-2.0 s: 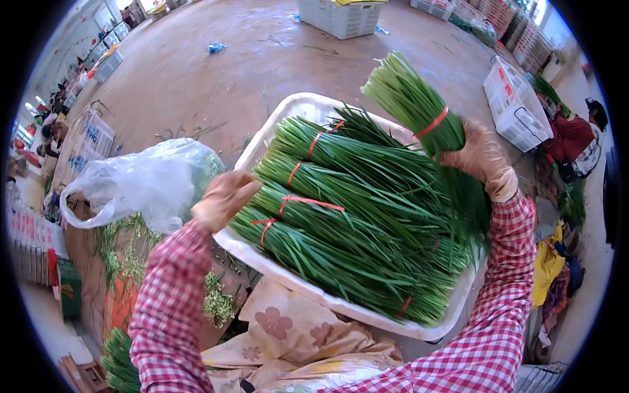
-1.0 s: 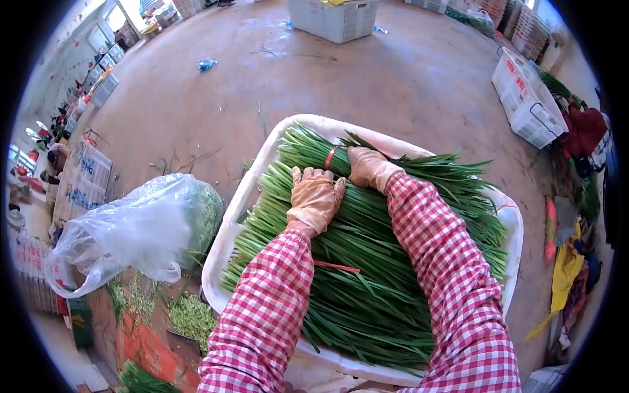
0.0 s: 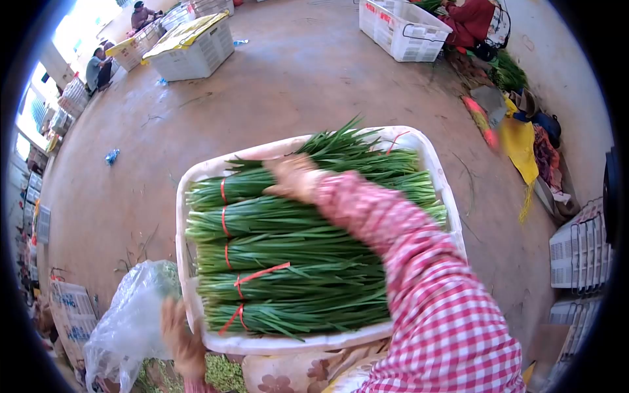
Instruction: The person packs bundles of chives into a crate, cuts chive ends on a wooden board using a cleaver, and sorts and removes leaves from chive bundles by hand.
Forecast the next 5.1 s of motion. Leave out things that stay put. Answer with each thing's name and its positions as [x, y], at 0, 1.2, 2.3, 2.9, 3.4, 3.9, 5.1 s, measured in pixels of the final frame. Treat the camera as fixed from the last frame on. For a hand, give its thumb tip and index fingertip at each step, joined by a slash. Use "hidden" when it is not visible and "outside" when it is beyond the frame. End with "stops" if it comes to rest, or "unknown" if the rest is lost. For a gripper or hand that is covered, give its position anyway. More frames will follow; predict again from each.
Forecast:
left hand: [196, 322]/[182, 305] outside [217, 363]/[217, 363] [232, 207]/[214, 189] [229, 201]/[217, 184] [292, 237]/[276, 214] outside
right hand: [269, 191]/[271, 164] [449, 255]/[457, 249] [368, 241]/[380, 227] [244, 207]/[241, 181] [243, 202]/[243, 180] [292, 229]/[297, 197] [380, 337]/[365, 311]

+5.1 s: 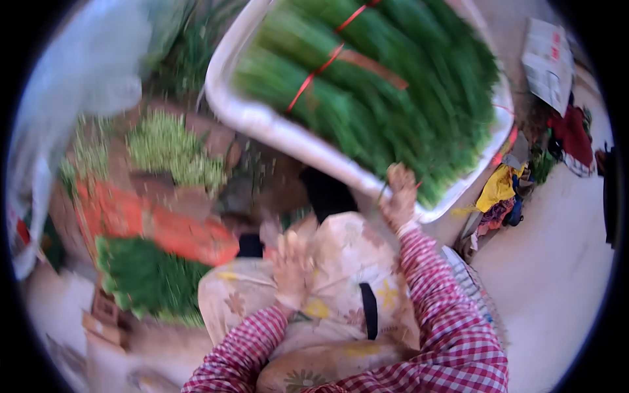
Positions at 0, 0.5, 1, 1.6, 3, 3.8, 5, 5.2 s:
chive bundle with red tie: hidden hidden hidden [228, 369] [173, 289] [223, 344] [263, 373] [261, 362]
left hand: [310, 257]/[303, 239] [331, 287]/[335, 285] [313, 213]/[315, 205] [275, 342]/[268, 339] [171, 297]/[184, 303] [224, 357]/[219, 357] outside outside
right hand: [378, 196]/[391, 166] [392, 187]/[402, 164] [403, 183]/[402, 162] [384, 187]/[396, 161] [222, 202]/[223, 182] [155, 306]/[147, 293] [286, 372]/[260, 372] [287, 366]/[257, 368]

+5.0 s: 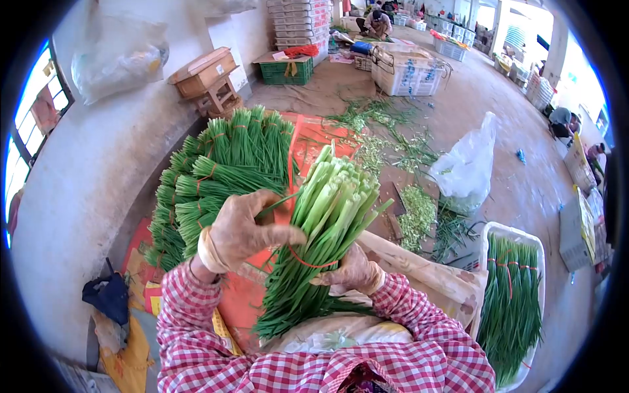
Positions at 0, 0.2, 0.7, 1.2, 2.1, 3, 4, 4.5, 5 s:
chive bundle with red tie: [314, 241] [319, 246] [316, 238] [305, 247] [312, 285] [322, 284] [293, 217] [364, 201] [371, 220]
cleaver with wooden handle: [392, 204] [392, 204] [392, 204] [392, 204] [392, 204] [392, 204] [388, 216] [431, 209] [414, 207]
left hand: [300, 232]/[288, 193] [292, 145]/[301, 194] [261, 94]/[289, 87] [346, 239]/[334, 160] [327, 280]/[333, 241] [336, 298]/[328, 267] [308, 223]/[313, 210] [375, 206]/[372, 195] [384, 236]/[376, 214]
right hand: [314, 285]/[304, 236] [315, 290]/[310, 235] [311, 272]/[312, 225] [294, 281]/[291, 244] [475, 169]/[473, 163] [351, 278]/[349, 272] [392, 233]/[393, 230] [428, 229]/[431, 232] [419, 233]/[422, 237]

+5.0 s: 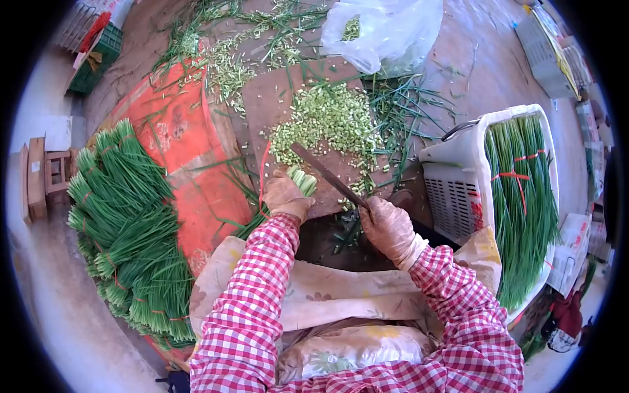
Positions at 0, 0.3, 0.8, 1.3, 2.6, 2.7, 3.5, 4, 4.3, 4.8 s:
chive bundle with red tie: [275, 204] [271, 207] [267, 211] [266, 216] [304, 305] [315, 317] outside outside [276, 372] [284, 386]
cleaver with wooden handle: [326, 174] [322, 186] [316, 187] [305, 174] [356, 342] stops
left hand: [310, 201]/[278, 179] [304, 194]/[285, 182] [305, 192]/[284, 179] [305, 195]/[286, 185] outside outside outside/[209, 392] outside/[251, 376] [255, 384]/[258, 362] outside/[237, 370]
right hand: [362, 208]/[370, 209] [359, 216]/[365, 214] [357, 218]/[365, 214] [342, 202]/[352, 200] [356, 321]/[301, 313] [365, 329]/[308, 325] outside/[288, 370] outside/[288, 380] [329, 384]/[333, 364] outside/[301, 373]

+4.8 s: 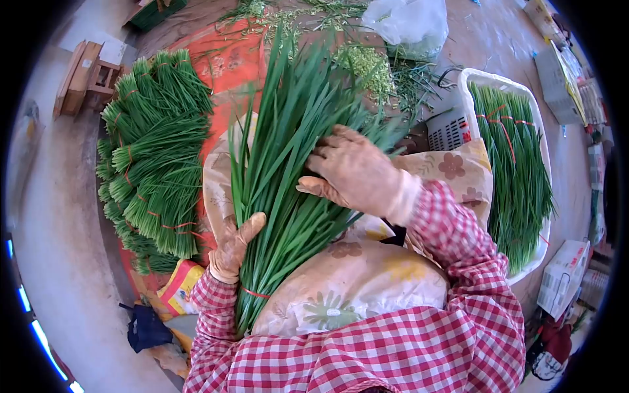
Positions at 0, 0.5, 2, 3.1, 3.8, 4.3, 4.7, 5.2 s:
chive bundle with red tie: [285, 187] [285, 201] [265, 195] [259, 196] [262, 199] [254, 206] [254, 199] [240, 194]
single chive leaf: hidden hidden hidden [326, 115] [323, 122] outside hidden hidden
left hand: [262, 215]/[239, 175] [261, 211]/[247, 176] [254, 200]/[226, 154] [244, 195]/[230, 159] [235, 196]/[233, 170] [227, 200]/[215, 167] [231, 191]/[227, 169] [230, 202]/[232, 187]
right hand: [307, 184]/[310, 157] [344, 192]/[339, 185] [300, 180]/[287, 193] [269, 209]/[278, 218] [317, 127]/[314, 137] outside [256, 228]/[250, 218] [262, 244]/[257, 237]

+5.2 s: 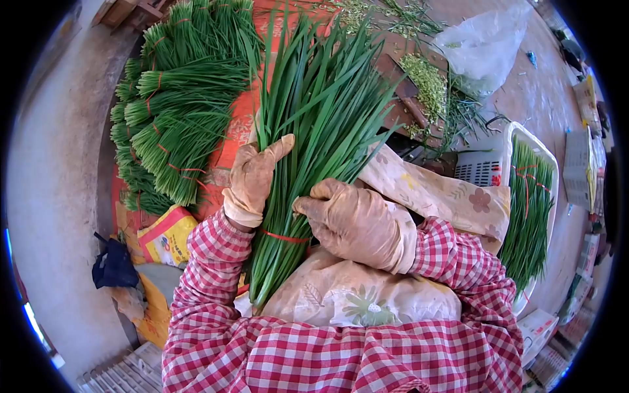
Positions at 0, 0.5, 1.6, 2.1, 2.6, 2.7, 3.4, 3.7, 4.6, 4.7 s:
chive bundle with red tie: [305, 152] [300, 152] [307, 148] [340, 174] [307, 159] [306, 165] [355, 158] [367, 164] [423, 97] [427, 111]
left hand: [290, 157]/[298, 141] [269, 146]/[274, 135] [282, 168]/[273, 144] [316, 175]/[314, 146] [265, 155]/[281, 146] [262, 156]/[277, 150] [329, 176]/[300, 115] [353, 175]/[352, 137] [424, 42]/[420, 61] outside/[393, 26]
right hand: [313, 213]/[310, 204] [294, 225]/[296, 215] [437, 94]/[432, 74] [385, 80]/[381, 71] [350, 177]/[356, 156] [361, 179]/[362, 166] [434, 139]/[431, 108] [386, 156]/[387, 142] [405, 134]/[393, 115] [431, 139]/[413, 126]

